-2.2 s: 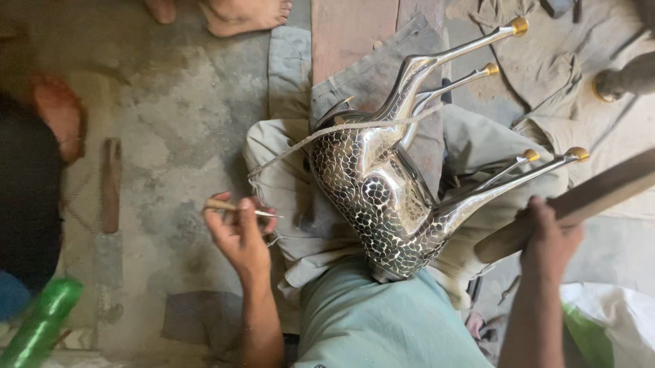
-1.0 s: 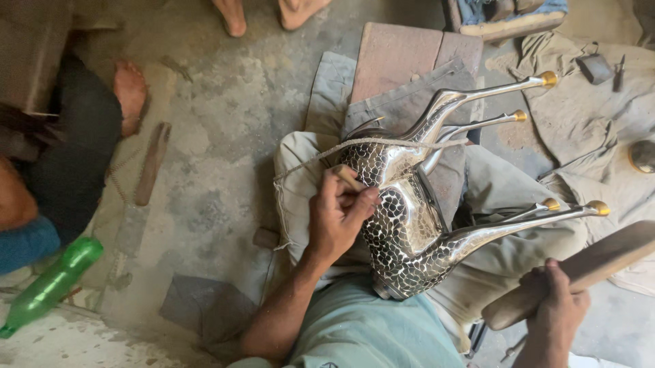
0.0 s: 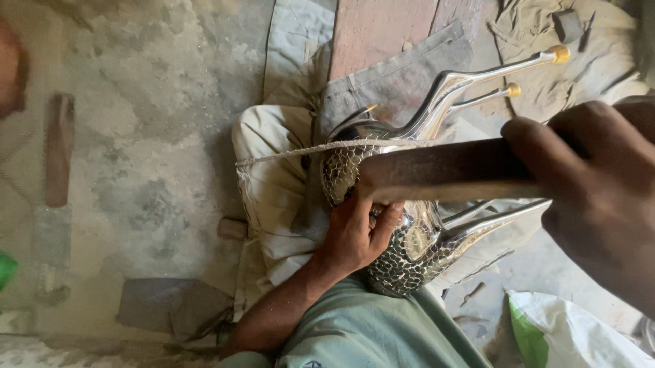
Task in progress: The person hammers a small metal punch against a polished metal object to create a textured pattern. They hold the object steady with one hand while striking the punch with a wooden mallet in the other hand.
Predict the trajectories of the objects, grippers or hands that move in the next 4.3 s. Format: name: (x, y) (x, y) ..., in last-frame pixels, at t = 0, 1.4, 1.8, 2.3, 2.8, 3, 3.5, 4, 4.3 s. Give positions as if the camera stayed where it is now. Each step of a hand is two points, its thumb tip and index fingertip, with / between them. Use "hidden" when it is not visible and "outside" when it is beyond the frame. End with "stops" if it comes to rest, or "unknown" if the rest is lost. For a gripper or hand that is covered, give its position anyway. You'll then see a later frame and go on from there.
small metal punch with wooden handle: (377, 208) (379, 202) (381, 206) (381, 208) (380, 210) (367, 208) (334, 204) (301, 200) (279, 197)
flat wooden mallet stick: (496, 169) (431, 153) (444, 159) (427, 181) (415, 170) (410, 174) (451, 192) (450, 191) (562, 161)
left hand: (398, 208)/(389, 192) (398, 215)/(387, 198) (397, 216)/(389, 200) (395, 223)/(386, 196) (395, 221)/(388, 204) (395, 220)/(389, 203) (388, 227)/(384, 206) (380, 222)/(368, 199) (295, 197)/(277, 188)
right hand: (552, 177)/(520, 131) (476, 173)/(483, 128) (492, 163)/(485, 129) (492, 184)/(479, 146) (495, 192)/(488, 155) (492, 187)/(486, 154) (498, 197)/(494, 175) (503, 205)/(486, 170) (524, 209)/(551, 192)

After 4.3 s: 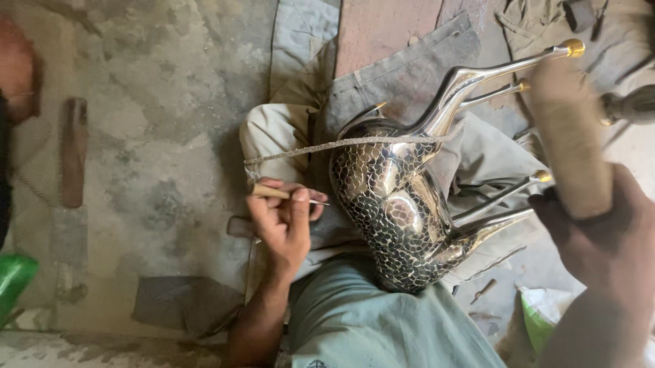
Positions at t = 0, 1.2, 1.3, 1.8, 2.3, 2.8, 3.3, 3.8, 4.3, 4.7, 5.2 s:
small metal punch with wooden handle: (287, 195) (341, 184) (351, 181) (363, 195) hidden hidden hidden hidden hidden hidden hidden
flat wooden mallet stick: (575, 153) (576, 231) (591, 237) (447, 165) (378, 192) (415, 177) (438, 176) (433, 180) (428, 194) (448, 195) (459, 197)
left hand: (302, 195)/(284, 186) (361, 191)/(345, 167) (368, 192)/(352, 164) (384, 197)/(372, 190) (388, 205)/(380, 189) (402, 206)/(390, 192) (401, 207)/(389, 191) (405, 210)/(392, 196) (408, 212)/(396, 192) (404, 218)/(398, 206) (403, 221)/(388, 200)
right hand: (535, 204)/(563, 185) (561, 214)/(572, 212) (570, 219)/(613, 211) (499, 173)/(484, 130) (414, 173)/(391, 129) (463, 162)/(422, 128) (476, 166)/(451, 136) (476, 167)/(451, 142) (483, 175)/(461, 151) (493, 190)/(463, 156) (507, 208)/(472, 165)

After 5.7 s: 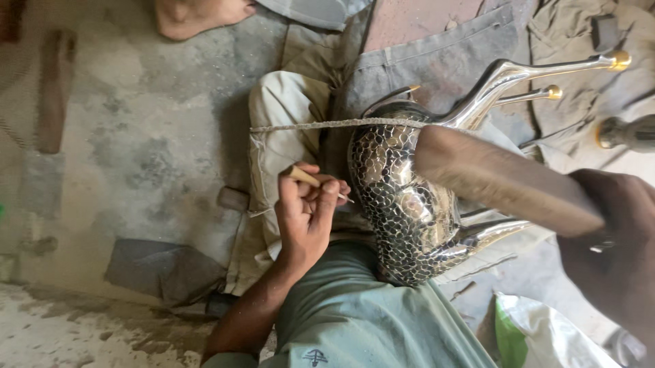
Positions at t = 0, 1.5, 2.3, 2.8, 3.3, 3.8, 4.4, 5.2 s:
small metal punch with wooden handle: (317, 184) (383, 189) (376, 195) (380, 193) (385, 191) (390, 189) stops
flat wooden mallet stick: (527, 189) (499, 163) (482, 185) (493, 186) (466, 180) (519, 143) (522, 167) (533, 160)
left hand: (333, 189)/(320, 174) (393, 202)/(384, 187) (384, 205)/(373, 195) (382, 206)/(372, 192) (393, 207)/(385, 199) (401, 210)/(399, 188) (401, 211)/(408, 189) (390, 207)/(398, 188)
right hand: (560, 221)/(575, 185) (565, 180)/(530, 124) (542, 217)/(516, 155) (554, 188)/(540, 133) (527, 203)/(500, 152) (592, 178)/(604, 161) (563, 181)/(575, 144) (552, 174)/(549, 135)

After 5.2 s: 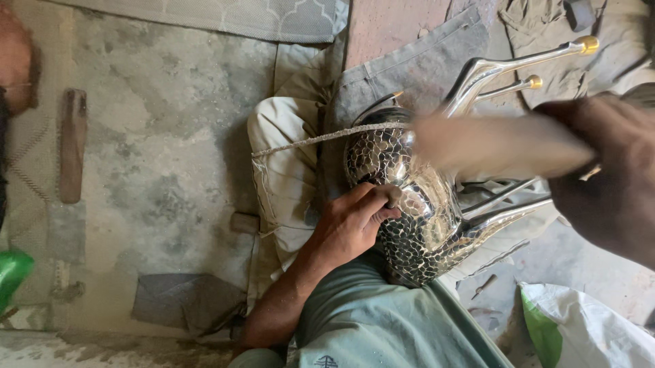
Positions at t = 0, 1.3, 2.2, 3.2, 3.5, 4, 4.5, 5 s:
small metal punch with wooden handle: (393, 195) (409, 195) (304, 179) (327, 185) (340, 178) (373, 183) (373, 191) (382, 200)
flat wooden mallet stick: (522, 145) (608, 109) (557, 153) (519, 161) (549, 162) (581, 114) (369, 142) (378, 155)
polished patterned metal animal figurine: (407, 201) (407, 201) (407, 201) (406, 193) (411, 187) (369, 208) stops
left hand: (394, 210)/(398, 190) (397, 209)/(410, 190) (326, 185)/(314, 176) (349, 197)/(336, 180) (364, 195)/(350, 176) (393, 199)/(381, 181) (395, 207)/(384, 196) (398, 213)/(388, 208)
right hand: (542, 156)/(531, 119) (538, 159)/(542, 144) (524, 189)/(561, 189) (496, 193)/(525, 189) (515, 192)/(541, 191) (538, 158)/(558, 110) (421, 116)/(401, 108) (426, 130)/(404, 123)

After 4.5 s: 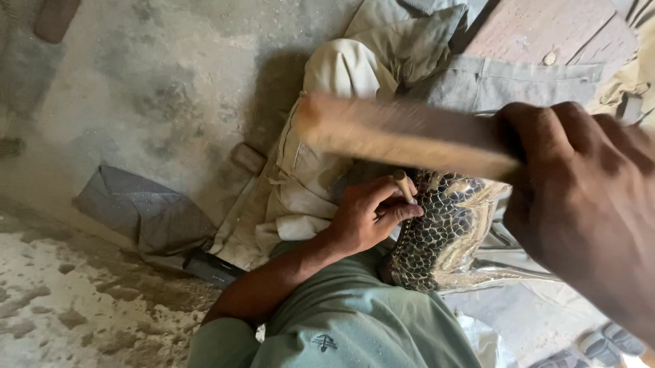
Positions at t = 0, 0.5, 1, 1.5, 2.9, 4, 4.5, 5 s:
small metal punch with wooden handle: (405, 189) (409, 202) (408, 212) (406, 214) hidden hidden (403, 196) (403, 194)
flat wooden mallet stick: (450, 143) (449, 160) (440, 174) (457, 188) (462, 205) (476, 213) (539, 180) (531, 191)
left hand: (421, 214)/(413, 198) (420, 220)/(411, 211) (414, 227)/(411, 216) (410, 227)/(406, 214) (387, 228)/(390, 217) (384, 221)/(384, 216) (412, 213)/(409, 202) (414, 208)/(407, 197)
right hand: (526, 144)/(507, 126) (515, 159)/(498, 142) (507, 185)/(498, 154) (508, 182)/(499, 163) (549, 231)/(534, 171) (510, 216)/(513, 184) (584, 233)/(601, 183) (588, 211)/(556, 167)

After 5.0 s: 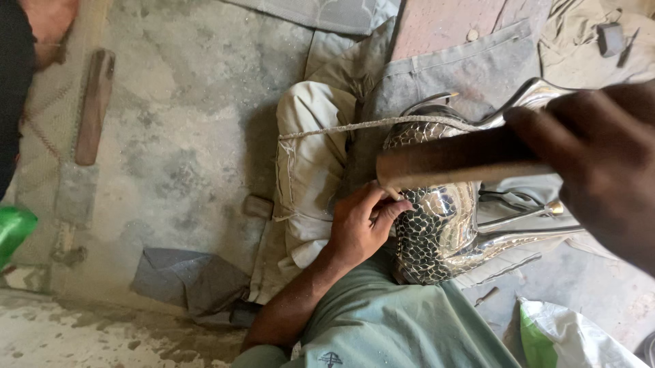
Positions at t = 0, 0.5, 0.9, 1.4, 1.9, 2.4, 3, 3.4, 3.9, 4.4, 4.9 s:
small metal punch with wooden handle: (394, 194) (392, 196) (389, 198) (395, 201) hidden hidden (384, 185) (401, 190) (393, 185) (404, 190) hidden
flat wooden mallet stick: (501, 153) (486, 156) (469, 159) (486, 161) (498, 180) (505, 185) (536, 168) (534, 135) (514, 153) (471, 145) (442, 168)
left hand: (409, 204)/(399, 195) (406, 207)/(396, 199) (403, 209)/(393, 201) (405, 214)/(399, 204) (402, 217)/(404, 208) (394, 218)/(394, 200) (402, 198)/(390, 186) (416, 205)/(405, 194) (410, 202)/(403, 192) (407, 206)/(404, 187) (410, 206)/(411, 184)
right hand: (564, 154)/(511, 124) (535, 156)/(493, 94) (527, 172)/(484, 125) (533, 186)/(504, 124) (552, 181)/(509, 140) (563, 182)/(516, 145) (609, 182)/(573, 134) (601, 161)/(566, 122) (586, 160)/(559, 129) (506, 172)/(515, 128) (499, 185)/(496, 146)

